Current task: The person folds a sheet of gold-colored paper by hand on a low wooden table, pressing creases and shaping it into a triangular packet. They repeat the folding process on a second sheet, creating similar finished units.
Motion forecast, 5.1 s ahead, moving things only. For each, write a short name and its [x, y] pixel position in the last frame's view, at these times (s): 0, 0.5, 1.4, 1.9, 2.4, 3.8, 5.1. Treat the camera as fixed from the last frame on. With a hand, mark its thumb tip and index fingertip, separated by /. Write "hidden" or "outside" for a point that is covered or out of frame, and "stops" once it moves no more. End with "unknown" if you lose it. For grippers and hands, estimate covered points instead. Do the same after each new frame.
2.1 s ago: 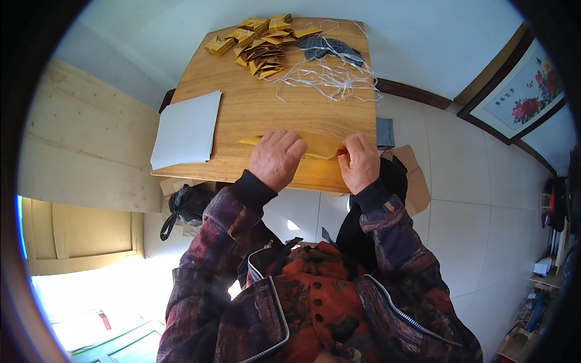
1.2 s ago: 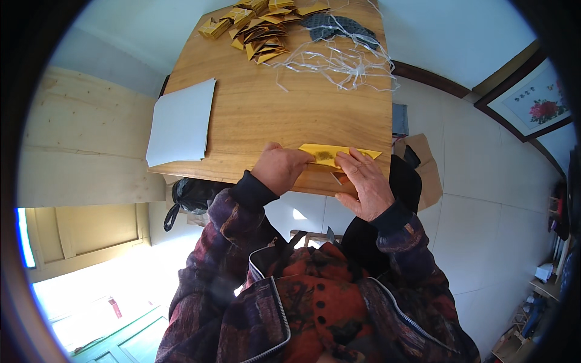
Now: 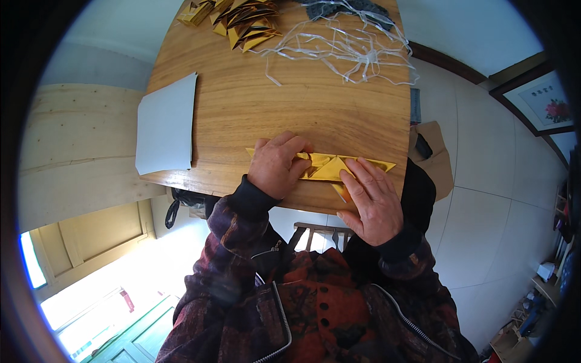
gold paper sheet: [322, 167] [321, 168] [318, 159] [321, 153] [324, 151] [328, 157] [331, 162]
left hand: [304, 162]/[307, 152] [304, 162]/[306, 152] [299, 171]/[302, 158] [297, 157]/[296, 153] [328, 191]/[320, 149] [325, 204]/[338, 168] [325, 178]/[321, 146]
right hand: [343, 215]/[344, 173] [329, 220]/[331, 168] [326, 203]/[335, 158] [328, 195]/[337, 151] [328, 195]/[337, 151] [362, 159]/[368, 129] [359, 198]/[365, 181]

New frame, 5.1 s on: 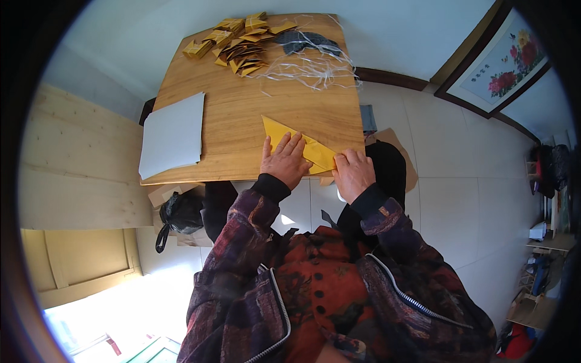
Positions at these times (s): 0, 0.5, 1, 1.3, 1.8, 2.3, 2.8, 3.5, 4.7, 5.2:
gold paper sheet: [310, 151] [300, 146] [297, 144] [298, 146] stops
left hand: [307, 165]/[301, 141] [309, 166]/[302, 141] [305, 160]/[301, 138] [289, 139]/[292, 124] [292, 131]/[294, 129] stops
right hand: [336, 174]/[338, 160] [315, 188]/[314, 150] [312, 189]/[310, 151] [313, 192]/[309, 151] [312, 194]/[308, 152] [312, 195]/[306, 153] stops

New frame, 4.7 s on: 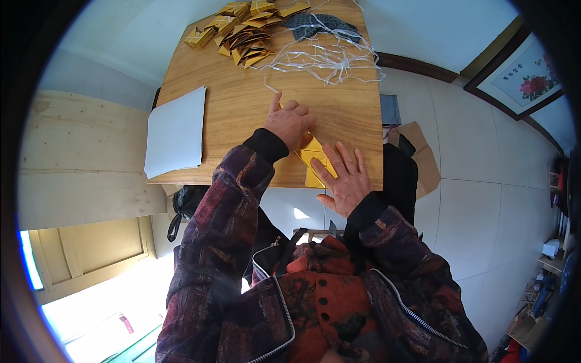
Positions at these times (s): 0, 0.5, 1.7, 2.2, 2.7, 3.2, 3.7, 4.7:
left hand: [304, 128]/[307, 128] [305, 129]/[307, 128] [305, 131]/[308, 128] [312, 135]/[318, 119] [316, 172]/[303, 138] [313, 145]/[298, 116] [284, 113]/[278, 90] [315, 162]/[318, 144]

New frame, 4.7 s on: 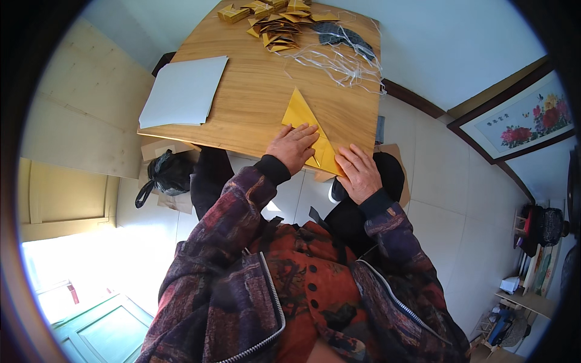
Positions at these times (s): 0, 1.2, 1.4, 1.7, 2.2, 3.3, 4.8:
left hand: [309, 150]/[316, 135] [309, 159]/[313, 144] [308, 160]/[313, 143] [309, 162]/[314, 144] [298, 157]/[315, 143] stops
right hand: [341, 177]/[338, 157] [333, 179]/[332, 177] [334, 182]/[333, 179] [334, 179]/[333, 176] [326, 141]/[331, 141] [328, 168]/[326, 164] [324, 147]/[330, 148]

